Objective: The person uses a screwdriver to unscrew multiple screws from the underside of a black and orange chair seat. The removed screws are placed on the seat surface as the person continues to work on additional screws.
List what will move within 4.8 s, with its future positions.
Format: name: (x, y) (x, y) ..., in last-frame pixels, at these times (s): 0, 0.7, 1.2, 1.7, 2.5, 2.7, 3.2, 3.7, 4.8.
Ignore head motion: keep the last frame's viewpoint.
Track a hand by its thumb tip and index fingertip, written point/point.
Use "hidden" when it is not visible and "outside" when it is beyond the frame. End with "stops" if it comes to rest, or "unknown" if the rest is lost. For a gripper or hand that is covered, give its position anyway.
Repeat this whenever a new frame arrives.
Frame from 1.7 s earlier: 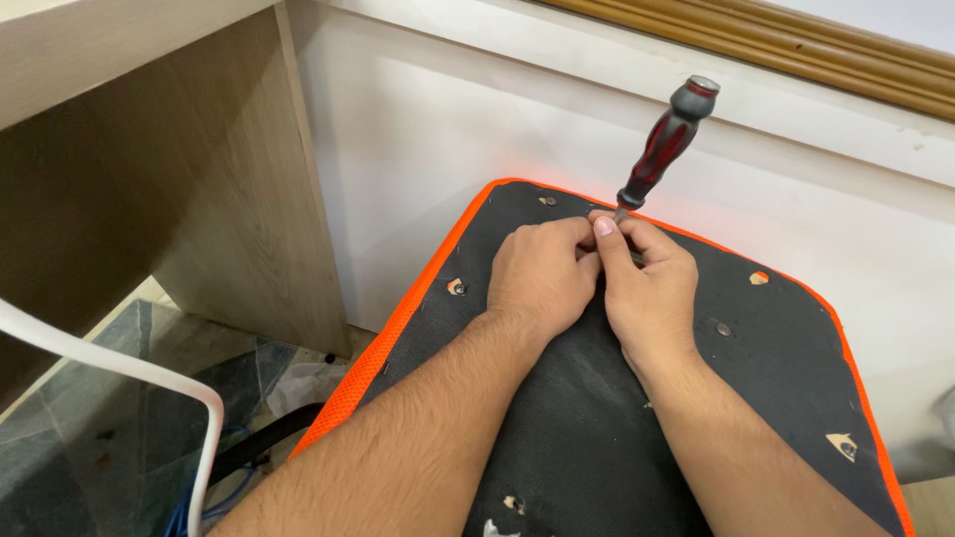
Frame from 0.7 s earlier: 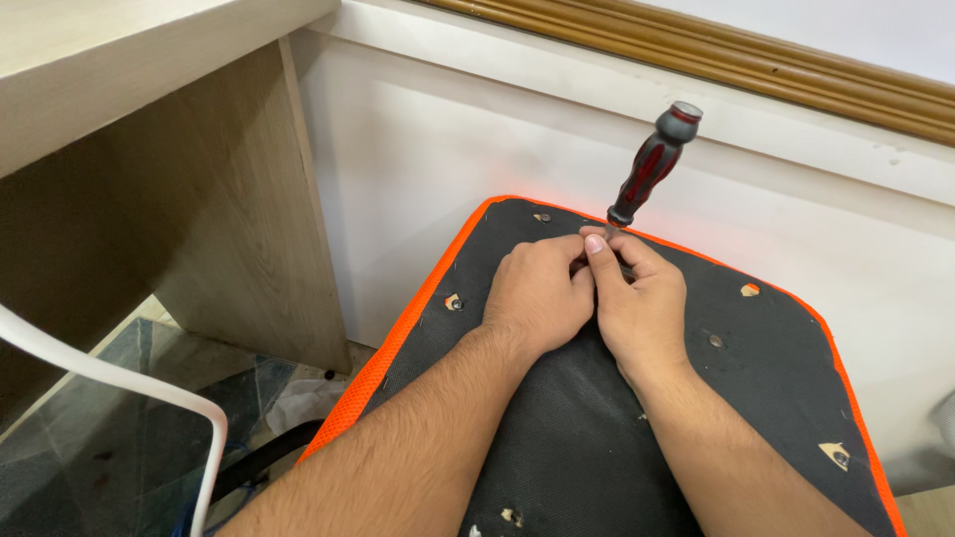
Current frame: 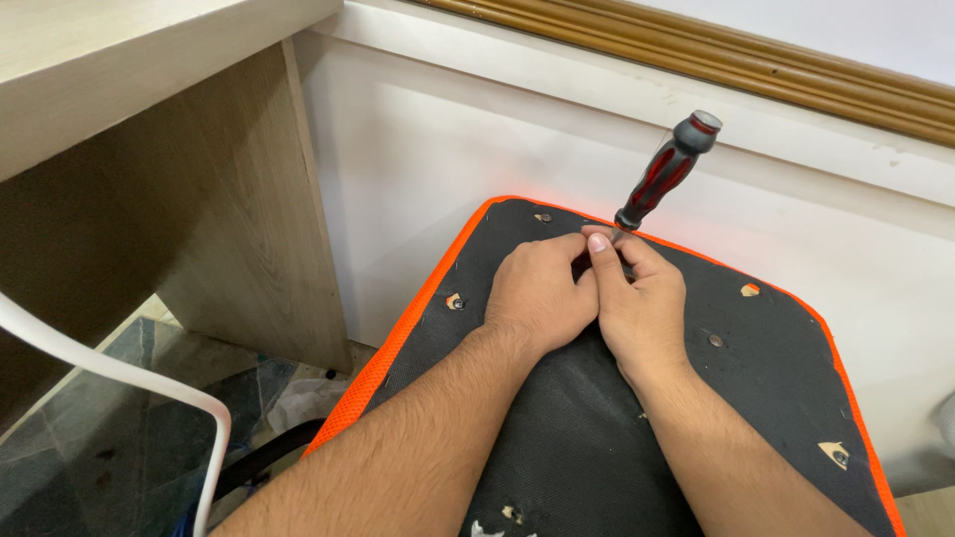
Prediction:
red and black screwdriver: (648, 192) (638, 188) (649, 184) (645, 181) (649, 181) (646, 185) (650, 185) (660, 196) (682, 212)
left hand: (599, 261)/(590, 268) (594, 252)/(597, 240) (596, 261)/(593, 262) (589, 272)/(583, 268) (582, 281)/(576, 270) stops
right hand: (597, 240)/(583, 238) (590, 237)/(573, 237) (597, 236)/(579, 230) (599, 242)/(601, 232) (594, 243)/(606, 219) (592, 244)/(599, 220) (596, 242)/(588, 249) (595, 244)/(595, 229) (604, 243)/(598, 238)

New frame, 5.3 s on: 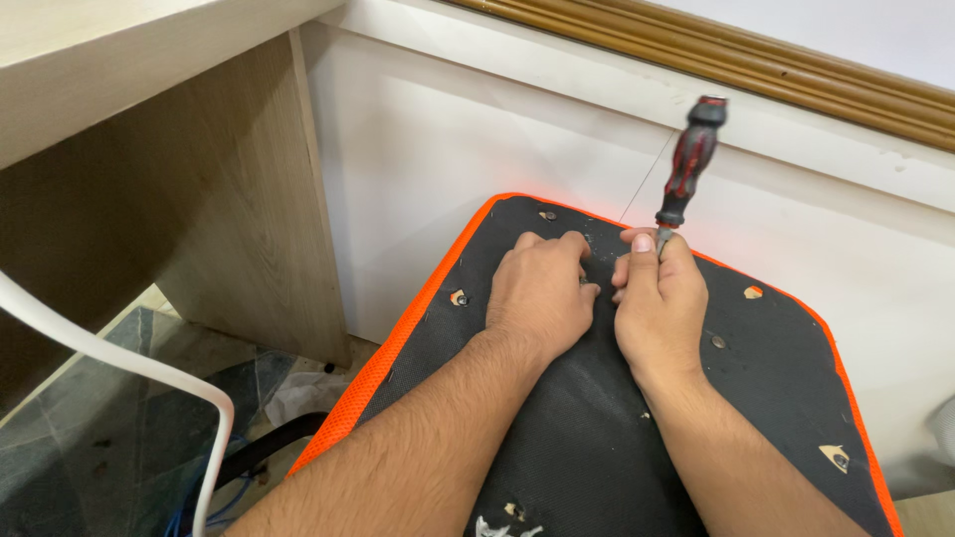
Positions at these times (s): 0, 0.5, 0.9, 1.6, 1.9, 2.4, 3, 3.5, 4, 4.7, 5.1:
red and black screwdriver: (680, 186) (688, 200) (691, 201) (687, 201) (675, 200) (672, 203) (673, 198) (667, 199) (650, 202) (669, 196) (659, 198)
left hand: (588, 296)/(581, 265) (584, 288)/(592, 254) (587, 292)/(580, 259) (586, 293)/(580, 265) (585, 284)/(594, 256) (590, 288)/(587, 243) (582, 288)/(585, 232) (582, 289)/(590, 245) (586, 285)/(591, 277) (594, 288)/(593, 266) (592, 288)/(592, 263)
right hand: (642, 238)/(620, 247) (651, 234)/(634, 241) (661, 233)/(644, 248) (655, 233)/(640, 253) (646, 233)/(632, 254) (642, 233)/(629, 256) (643, 231)/(631, 252) (639, 233)/(630, 252) (626, 235)/(620, 256) (652, 232)/(629, 248) (645, 232)/(620, 250)

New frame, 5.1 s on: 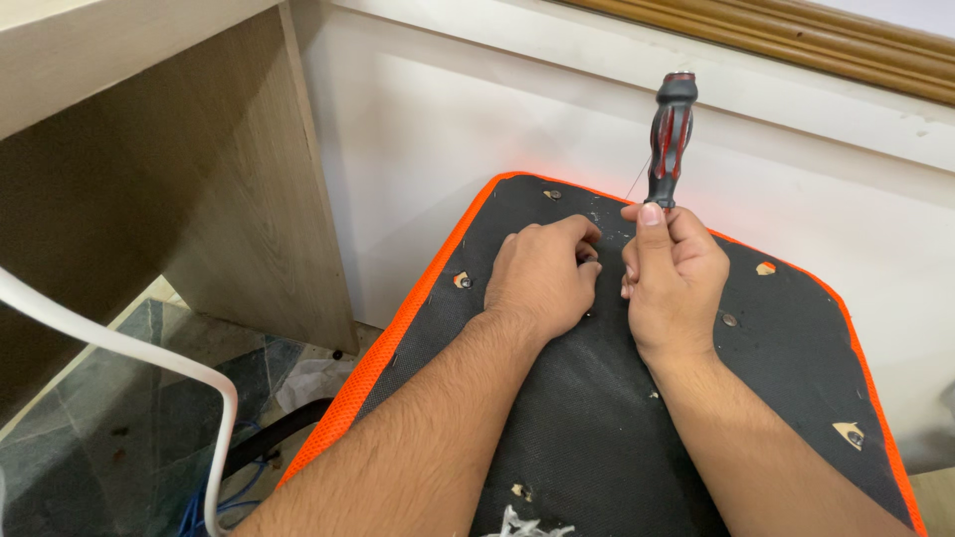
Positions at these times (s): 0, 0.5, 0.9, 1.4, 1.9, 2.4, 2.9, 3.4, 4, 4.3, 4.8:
red and black screwdriver: (664, 170) (648, 172) (601, 198) (607, 194) (602, 197) (606, 206) (650, 201) (676, 220) (653, 220) stops
left hand: (595, 266)/(594, 241) (596, 271)/(591, 247) (591, 272)/(589, 252) (590, 270)/(591, 260) (588, 268)/(589, 253) (592, 272)/(585, 256) (586, 271)/(591, 261) (580, 275)/(590, 260) (589, 275)/(593, 259) (592, 267)/(601, 251) (592, 274)/(592, 249)
right hand: (649, 206)/(624, 226) (632, 209)/(616, 220) (599, 227)/(592, 233) (604, 223)/(595, 236) (602, 229)/(594, 238) (610, 239)/(598, 254) (642, 243)/(642, 251) (667, 249)/(661, 268) (648, 255)/(636, 269) (645, 248)/(632, 261) (646, 247)/(634, 262)

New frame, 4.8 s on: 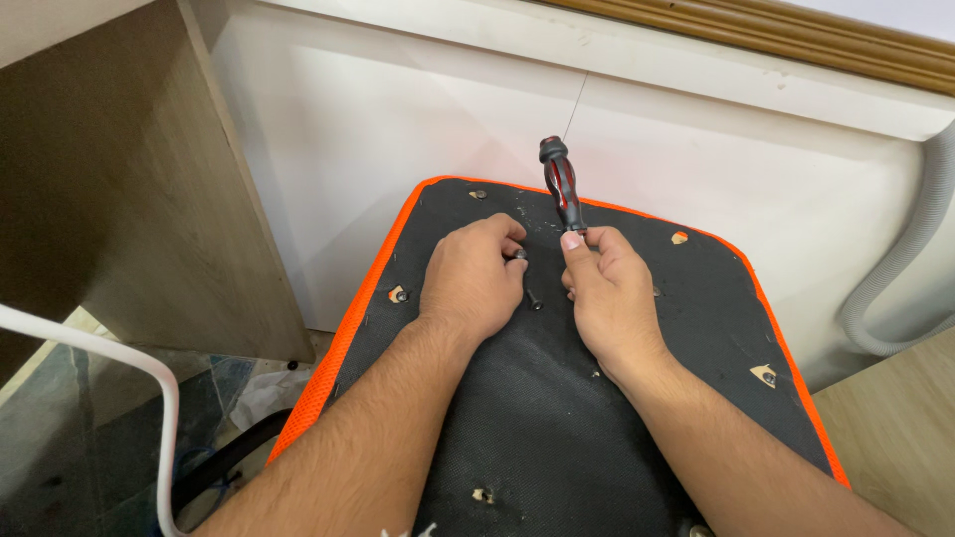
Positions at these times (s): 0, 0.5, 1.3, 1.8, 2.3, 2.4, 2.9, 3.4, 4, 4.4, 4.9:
red and black screwdriver: (569, 206) (570, 207) (685, 198) (635, 197) (773, 223) (790, 218) (791, 223) (768, 218) (767, 221) (780, 225) (771, 224)
dark metal screw: (519, 255) (522, 243) (507, 240) (517, 248) (524, 248) (525, 250) (523, 258) hidden hidden hidden hidden
left hand: (521, 263)/(520, 238) (533, 249)/(527, 240) (506, 249)/(502, 214) (521, 257)/(525, 241) (523, 252)/(531, 237) (523, 252)/(531, 238) (527, 264)/(531, 250) (537, 268)/(535, 269) stops
right hand: (568, 232)/(560, 247) (573, 238)/(564, 251) (696, 215)/(646, 221) (607, 226)/(614, 227) (752, 219)/(746, 224) (761, 217)/(755, 219) (753, 230)/(760, 224) (735, 232)/(736, 218) (735, 237)/(731, 221) stops

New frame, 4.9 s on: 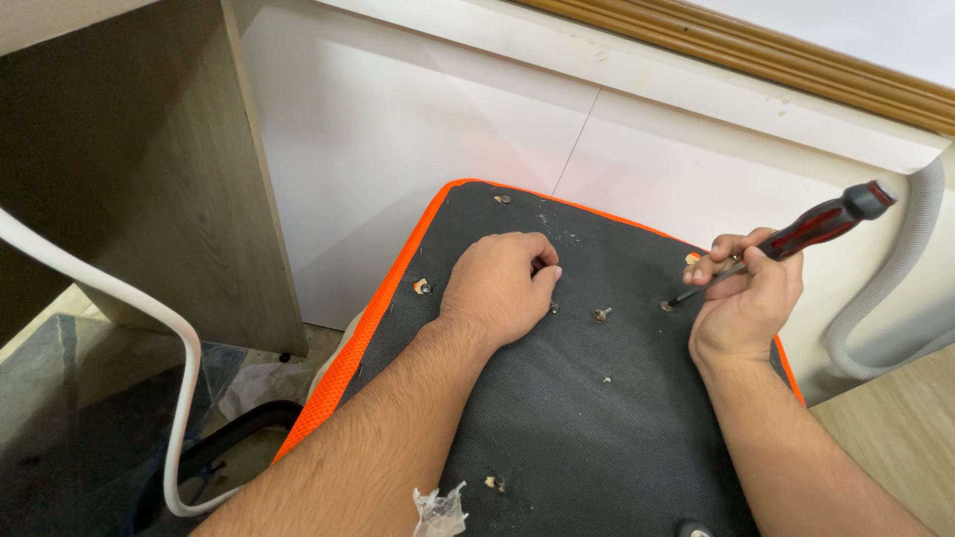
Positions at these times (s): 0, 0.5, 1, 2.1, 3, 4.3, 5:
red and black screwdriver: (785, 243) (762, 234) (763, 231) (760, 224) (749, 217) (754, 219) (748, 212)
right hand: (755, 255)/(753, 240) (738, 247)/(724, 243) (843, 195)/(799, 186) (881, 185)/(768, 217) (842, 181)/(748, 197) (829, 213)/(744, 212) (773, 207)/(731, 222)

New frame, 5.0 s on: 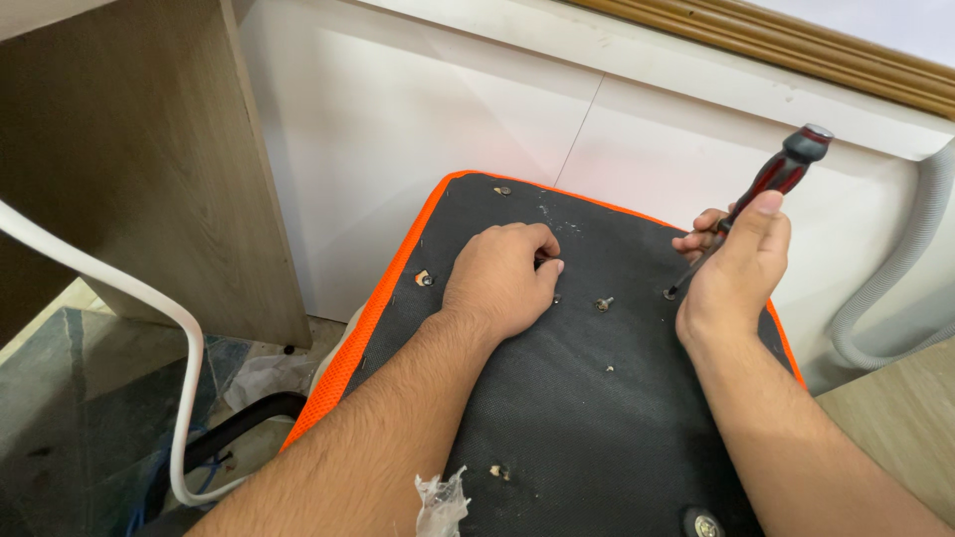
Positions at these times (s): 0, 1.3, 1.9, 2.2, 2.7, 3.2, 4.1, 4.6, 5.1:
left hand: (556, 265)/(550, 260) (555, 265)/(551, 263) (555, 266)/(550, 262) (554, 265)/(550, 262) (556, 266)/(550, 263) (556, 267)/(550, 264) (555, 262)/(551, 260) (568, 232)/(542, 239) (563, 227)/(541, 242)
right hand: (779, 196)/(736, 212) (739, 213)/(716, 212) (726, 215)/(723, 203) (718, 214)/(735, 216) (738, 213)/(730, 215) (721, 209)/(731, 211) (741, 215)/(722, 212) (740, 215)/(723, 213) (750, 225)/(717, 219)

